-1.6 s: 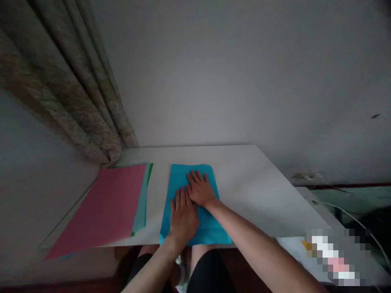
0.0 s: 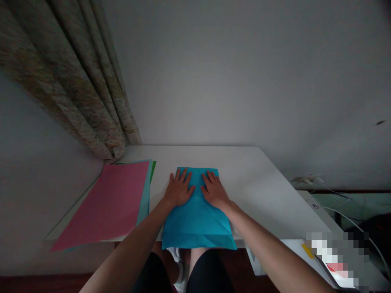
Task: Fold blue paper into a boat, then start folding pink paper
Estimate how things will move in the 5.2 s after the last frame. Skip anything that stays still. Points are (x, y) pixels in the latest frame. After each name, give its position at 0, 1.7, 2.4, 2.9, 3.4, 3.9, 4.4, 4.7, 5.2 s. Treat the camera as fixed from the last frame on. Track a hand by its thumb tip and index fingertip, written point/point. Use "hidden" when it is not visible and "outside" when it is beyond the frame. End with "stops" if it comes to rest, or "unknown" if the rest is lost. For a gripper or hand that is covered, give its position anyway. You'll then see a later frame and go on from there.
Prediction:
blue paper sheet: (198, 208) (199, 203) (198, 199) (195, 198) (196, 161) (197, 184) (195, 181) (196, 192) (193, 202)
left hand: (194, 186)/(191, 173) (185, 189)/(186, 171) (181, 174)/(186, 169) (173, 180)/(183, 174) (176, 170)/(173, 172) (179, 172)/(180, 169) (178, 175)/(179, 172) (169, 171)/(173, 172) (191, 199)/(191, 185)
right hand: (200, 185)/(201, 174) (201, 185)/(202, 170) (213, 175)/(207, 167) (216, 179)/(210, 170) (213, 169)/(212, 173) (211, 173)/(211, 173) (212, 173)/(210, 176) (217, 179)/(209, 180) (192, 202)/(189, 187)

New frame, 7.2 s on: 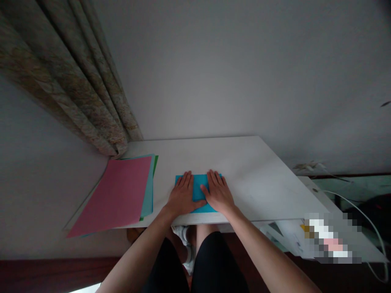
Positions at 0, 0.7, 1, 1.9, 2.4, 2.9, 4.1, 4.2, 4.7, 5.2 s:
blue paper sheet: (199, 192) (201, 194) (204, 193) (208, 190) (206, 187) (186, 192) (200, 181) (199, 181) (203, 191) (206, 193)
left hand: (204, 200)/(193, 176) (191, 197)/(192, 181) (190, 200)/(197, 188) (211, 203)/(204, 180) (201, 193)/(201, 179) (163, 182)/(166, 175) (213, 204)/(215, 184) (215, 207)/(215, 184) (204, 194)/(209, 185) (205, 191)/(205, 177)
right hand: (203, 185)/(208, 172) (213, 185)/(219, 172) (213, 184)/(221, 169) (220, 185)/(220, 174) (214, 191)/(211, 185) (192, 213)/(189, 192) (186, 193)/(191, 179) (185, 190)/(191, 174) (208, 186)/(209, 173) (209, 191)/(204, 177)

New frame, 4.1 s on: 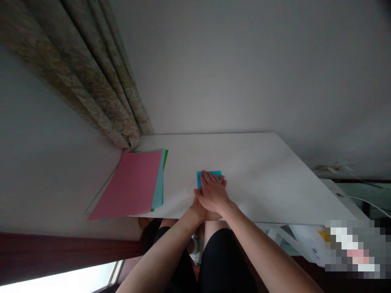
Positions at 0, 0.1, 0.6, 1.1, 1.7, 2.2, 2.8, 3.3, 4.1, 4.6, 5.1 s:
blue paper sheet: (209, 177) (208, 177) (212, 188) (215, 189) (210, 187) (207, 187) (200, 186) (199, 186) (224, 185) (219, 188) (215, 190)
left hand: (222, 201)/(224, 181) (224, 204)/(225, 181) (213, 190)/(218, 182) (214, 188)/(214, 173) (214, 186)/(217, 175) (195, 171)/(196, 172) (191, 166)/(191, 165) (192, 171)/(192, 173) (220, 195)/(222, 180) (220, 196)/(216, 178) (217, 194)/(212, 174)
right hand: (194, 188)/(200, 175) (194, 186)/(200, 170) (217, 183)/(218, 170) (218, 188)/(214, 173) (221, 207)/(216, 188) (215, 223)/(216, 202) (212, 216)/(207, 200) (211, 218)/(205, 201) (232, 173)/(229, 175) (229, 179)/(230, 180) (227, 189)/(214, 176)

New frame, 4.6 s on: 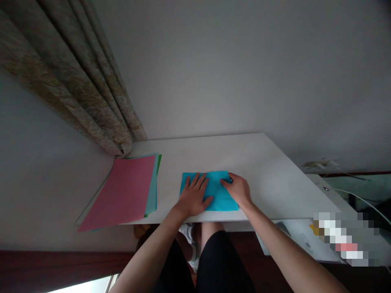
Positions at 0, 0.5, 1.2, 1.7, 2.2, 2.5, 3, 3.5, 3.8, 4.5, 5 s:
blue paper sheet: (212, 190) (208, 192) (205, 192) (208, 192) (206, 191) (205, 191) (203, 193) stops
left hand: (213, 197)/(209, 180) (210, 195)/(205, 176) (206, 191)/(204, 175) (205, 192)/(207, 176) (204, 191)/(206, 175) (204, 189)/(204, 174) (189, 181)/(184, 170) (189, 177)/(183, 173) (191, 177)/(184, 176) (191, 191)/(198, 177) (195, 192)/(202, 180)
right hand: (221, 180)/(222, 181) (220, 189)/(207, 178) (208, 189)/(202, 175) (215, 197)/(212, 181) (208, 188)/(205, 174) (206, 185)/(204, 172) (218, 195)/(214, 181) (216, 197)/(209, 185) (216, 198)/(209, 186) (213, 195)/(207, 183) (213, 188)/(207, 179)

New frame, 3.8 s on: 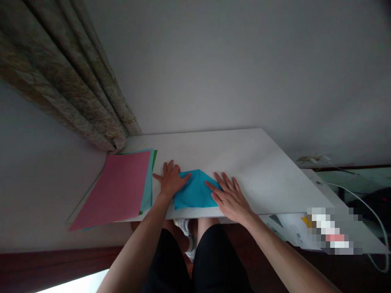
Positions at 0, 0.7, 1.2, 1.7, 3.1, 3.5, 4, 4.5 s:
left hand: (188, 173)/(181, 172) (188, 187)/(195, 173) (191, 188)/(199, 176) (188, 190)/(198, 176) (194, 185)/(196, 171) stops
right hand: (213, 193)/(206, 182) (210, 191)/(204, 179) (209, 184)/(204, 174) (208, 183)/(201, 174) (206, 187)/(198, 179) (205, 187)/(198, 174) (201, 184)/(196, 171) (199, 182)/(195, 169)

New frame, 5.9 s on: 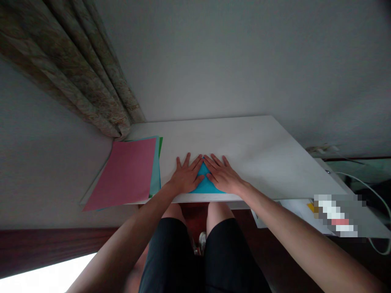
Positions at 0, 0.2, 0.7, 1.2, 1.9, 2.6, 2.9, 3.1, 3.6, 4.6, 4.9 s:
blue paper sheet: (205, 181) (205, 178) (205, 180) (206, 176) (208, 174) (208, 174) (209, 174) (208, 172) (208, 168) (204, 155) (203, 155)
left hand: (203, 177)/(204, 159) (205, 180)/(203, 159) (203, 175)/(206, 161) (207, 175)/(207, 159) (202, 172)/(207, 169) (201, 173)/(206, 170) (198, 176)/(204, 165) (196, 168)/(199, 164) (193, 167)/(200, 159) (202, 169)/(202, 157) (202, 166)/(200, 154)
right hand: (207, 174)/(202, 160) (207, 180)/(203, 170) (208, 175)/(201, 169) (217, 190)/(211, 170) (229, 182)/(222, 178) (229, 170)/(225, 171) (230, 162)/(229, 166) (225, 165)/(227, 167) (220, 165)/(220, 161) (202, 165)/(204, 155) (207, 157)/(209, 147)

